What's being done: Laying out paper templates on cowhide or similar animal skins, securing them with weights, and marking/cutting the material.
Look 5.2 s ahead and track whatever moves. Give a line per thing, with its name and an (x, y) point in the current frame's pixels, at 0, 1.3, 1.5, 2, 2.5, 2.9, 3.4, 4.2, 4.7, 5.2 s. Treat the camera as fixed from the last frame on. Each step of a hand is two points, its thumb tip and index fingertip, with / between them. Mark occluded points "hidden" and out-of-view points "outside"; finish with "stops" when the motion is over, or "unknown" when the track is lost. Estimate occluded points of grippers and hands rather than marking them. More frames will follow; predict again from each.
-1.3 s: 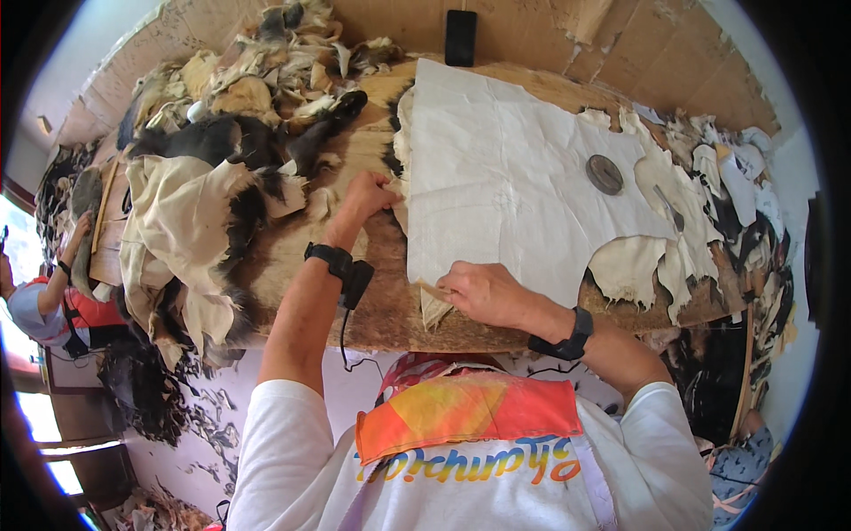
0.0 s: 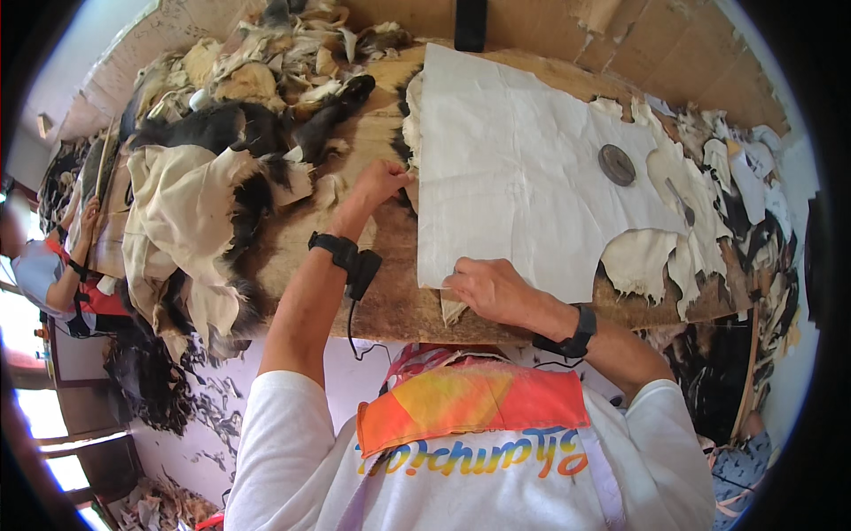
large paper template, white with tan back: (521, 173) (582, 142) stops
triangular cream hide piece: (452, 305) (452, 248) (451, 249) (454, 249) (438, 253) (417, 242) (393, 216) hidden hidden (354, 229)
large cream cowhide: (414, 130) (488, 149) stops
thin metal rod: hidden (432, 181) (433, 180) (440, 184) hidden hidden hidden (728, 331) (720, 332) (751, 321)
left hand: (412, 178)/(402, 186) (429, 188)/(435, 175) (429, 188)/(437, 173) (432, 189)/(437, 179) (422, 178)/(428, 177) (414, 176)/(417, 170) (398, 154)/(399, 153) (433, 173)/(434, 169) (424, 168)/(426, 163) (363, 167)/(364, 164)
right hand: (454, 294)/(462, 292) (445, 189)/(450, 179) (446, 193)/(453, 180) (449, 193)/(456, 184) (438, 180)/(440, 182) (460, 188)/(466, 184) (716, 279)/(714, 275) (739, 323)/(738, 323) (740, 337)/(739, 339) (770, 310)/(769, 306)

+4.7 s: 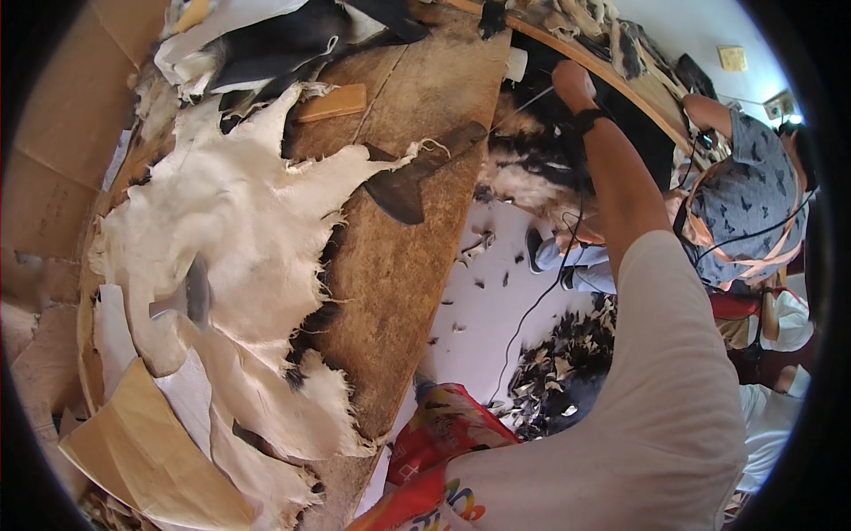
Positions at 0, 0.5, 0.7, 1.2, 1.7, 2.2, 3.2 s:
thin metal rod: (523, 108) (549, 151) outside outside outside outside hidden
left hand: (198, 489)/(193, 488) outside (202, 530)/(202, 529) (208, 530)/(206, 530) outside stops
right hand: (553, 74)/(556, 75) (577, 56)/(559, 44) unknown

